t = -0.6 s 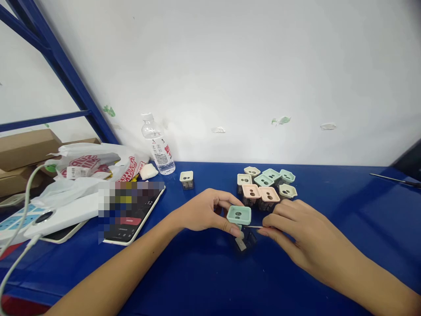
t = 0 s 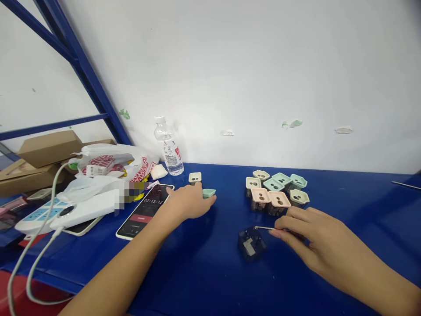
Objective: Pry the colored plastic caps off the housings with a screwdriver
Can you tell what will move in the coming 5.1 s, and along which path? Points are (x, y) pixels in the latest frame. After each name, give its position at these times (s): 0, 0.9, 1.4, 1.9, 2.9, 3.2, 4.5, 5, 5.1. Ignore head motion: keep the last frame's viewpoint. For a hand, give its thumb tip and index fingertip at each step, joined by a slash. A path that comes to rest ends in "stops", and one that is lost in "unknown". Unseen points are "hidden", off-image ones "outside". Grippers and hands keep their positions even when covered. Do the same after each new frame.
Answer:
mint green plastic cap: (209, 192) (245, 218) (246, 221) (246, 220) (252, 223) (253, 218) (246, 217) (245, 213) (245, 212)
small thin screwdriver: (270, 229) (270, 238) (272, 238) (271, 236) (273, 239) (267, 233) (266, 232) (288, 222) (286, 227)
left hand: (216, 195)/(200, 192) (250, 239)/(244, 222) (250, 245)/(251, 223) (252, 244)/(252, 221) (263, 247)/(257, 224) (260, 247)/(252, 224) (250, 244)/(245, 222) (249, 236)/(244, 217) (250, 235)/(245, 217)
right hand: (277, 228)/(279, 237) (278, 238)/(275, 243) (286, 240)/(274, 242) (288, 240)/(274, 241) (282, 240)/(278, 260) (295, 240)/(269, 235) (271, 241)/(269, 237) (289, 236)/(289, 238) (289, 234)/(287, 241)

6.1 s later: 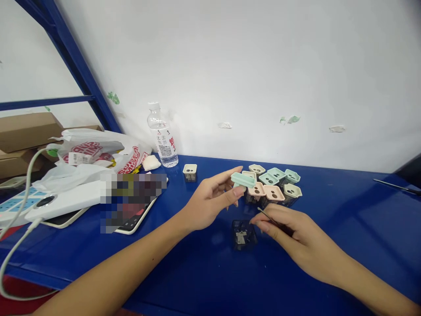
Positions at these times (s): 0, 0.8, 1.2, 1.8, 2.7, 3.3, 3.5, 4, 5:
mint green plastic cap: (243, 181) (257, 211) (263, 223) (265, 225) (252, 214) (243, 196) (247, 195) stops
small thin screwdriver: (268, 216) (271, 213) hidden hidden hidden (262, 206) (263, 207) (256, 208) hidden
left hand: (246, 190)/(244, 170) (255, 205)/(260, 204) (263, 214)/(262, 219) (256, 208)/(276, 214) (243, 205)/(263, 205) (240, 196)/(252, 187) (245, 198)/(255, 186) (242, 198)/(249, 197) (241, 196)/(248, 193)
right hand: (258, 220)/(254, 232) (272, 215)/(285, 237) (266, 237)/(273, 238) (267, 239)/(265, 234) (280, 224)/(259, 220) (289, 223)/(265, 208) (289, 225)/(266, 206) (279, 225)/(259, 207) (272, 220)/(253, 218)

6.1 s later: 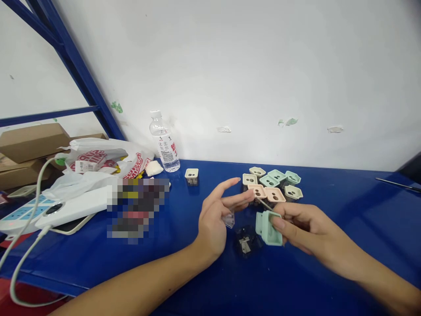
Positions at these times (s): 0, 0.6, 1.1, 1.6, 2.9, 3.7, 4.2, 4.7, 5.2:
mint green plastic cap: (270, 228) (258, 234) (250, 238) (252, 216) (259, 190) stops
dark translucent housing: (248, 241) (248, 239) (247, 247) (248, 227) (259, 200) stops
small thin screwdriver: (266, 205) (251, 215) (256, 208) hidden (249, 257) (255, 229) (262, 230) (262, 213) (262, 212)
cream plastic cap: (191, 173) (191, 173) (191, 173) (206, 180) (244, 240) (237, 209) (235, 199) (240, 201) (240, 201)
dark translucent housing: (193, 181) (193, 181) (193, 181) hidden (255, 241) (259, 220) (248, 224) stops
left hand: (230, 211)/(238, 180) (245, 225)/(246, 192) (221, 176)/(225, 171) (210, 187)/(209, 176) (260, 244)/(241, 225) (252, 228)/(245, 207) (239, 215)/(251, 189) (233, 213)/(256, 196) (241, 216)/(256, 196)
right hand: (264, 221)/(276, 239) (251, 223)/(268, 239) (247, 232)/(267, 233) (256, 228)/(253, 222) (251, 246)/(259, 240) (250, 228)/(257, 218) (256, 232)/(260, 216) (270, 214)/(276, 234) (268, 214)/(282, 235)

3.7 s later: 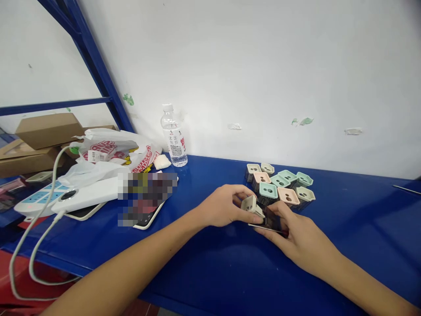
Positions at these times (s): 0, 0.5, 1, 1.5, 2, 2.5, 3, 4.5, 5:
small thin screwdriver: (265, 228) (272, 229) (274, 212) (275, 211) (276, 212) (280, 212) (279, 209) (275, 215) (274, 215)
cream plastic cap: (251, 206) (248, 196) (253, 199) (254, 199) (258, 195) (261, 194) (261, 197) stops
dark translucent housing: (270, 219) (258, 222) stops
left hand: (265, 226)/(256, 205) (252, 213)/(264, 187) (246, 210)/(273, 194) (256, 214)/(273, 194) (256, 212)/(276, 197) (263, 205)/(269, 185) (266, 208)/(269, 188) (262, 209)/(267, 189) (262, 211)/(267, 191)
right hand: (260, 226)/(267, 217) (267, 231)/(270, 215) (284, 213)/(289, 234) (282, 214)/(295, 236) (281, 215)/(288, 238) (287, 214)/(282, 234) (291, 217)/(289, 224) (283, 219)/(280, 225) (282, 219)/(280, 230)

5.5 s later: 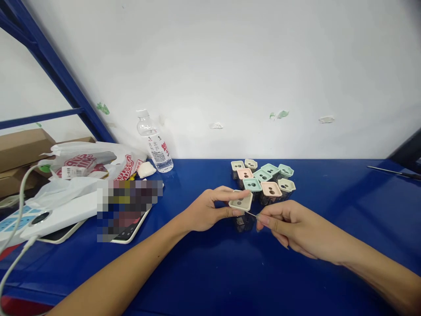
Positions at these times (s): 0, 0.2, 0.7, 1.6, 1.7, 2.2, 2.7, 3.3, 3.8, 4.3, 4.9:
small thin screwdriver: (255, 215) (256, 212) (255, 210) (257, 213) (259, 210) (260, 205) hidden hidden hidden hidden (255, 210)
cream plastic cap: (241, 201) (240, 199) (240, 200) (239, 199) (238, 198) (244, 199) (253, 223) (254, 228) (256, 228) (254, 223) (236, 203)
left hand: (242, 215)/(250, 193) (242, 211)/(248, 189) (243, 212)/(248, 190) (242, 212)/(244, 187) (240, 210)/(237, 190) (242, 208)/(247, 183) (249, 219)/(258, 215) (252, 219)/(253, 222) (256, 216)/(261, 222) (244, 210)/(262, 218) (229, 196)/(244, 194)
right hand: (257, 214)/(259, 235) (262, 216)/(266, 231) (263, 211)/(272, 221) (266, 216)/(264, 217) (269, 213)/(267, 215) (273, 209)/(258, 206) (264, 239)/(258, 236) (255, 241)/(262, 236) (258, 240)/(259, 238) (259, 232)/(262, 235) (256, 217)/(266, 219)

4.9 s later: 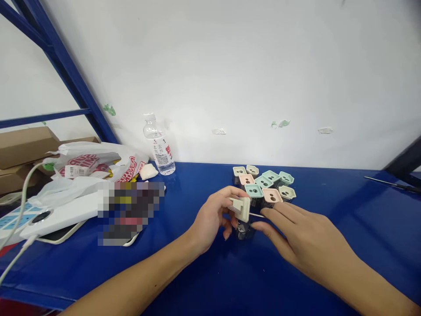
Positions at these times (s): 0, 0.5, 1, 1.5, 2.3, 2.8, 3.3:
small thin screwdriver: (259, 216) (259, 212) (257, 212) hidden hidden hidden (260, 205)
cream plastic cap: (241, 208) (243, 201) (245, 201) (246, 205) (246, 219) (255, 216) (256, 218)
left hand: (235, 201)/(249, 199) (241, 200)/(248, 194) (241, 202)/(247, 199) (241, 208)/(247, 205) (241, 208)/(248, 188) (227, 200)/(232, 181) (244, 212)/(244, 191)
right hand: (261, 223)/(270, 225) (269, 223)/(259, 204) (286, 233)/(261, 213) (279, 230)/(258, 221) (258, 217)/(247, 203) (269, 216)/(261, 218) (253, 212)/(264, 226)

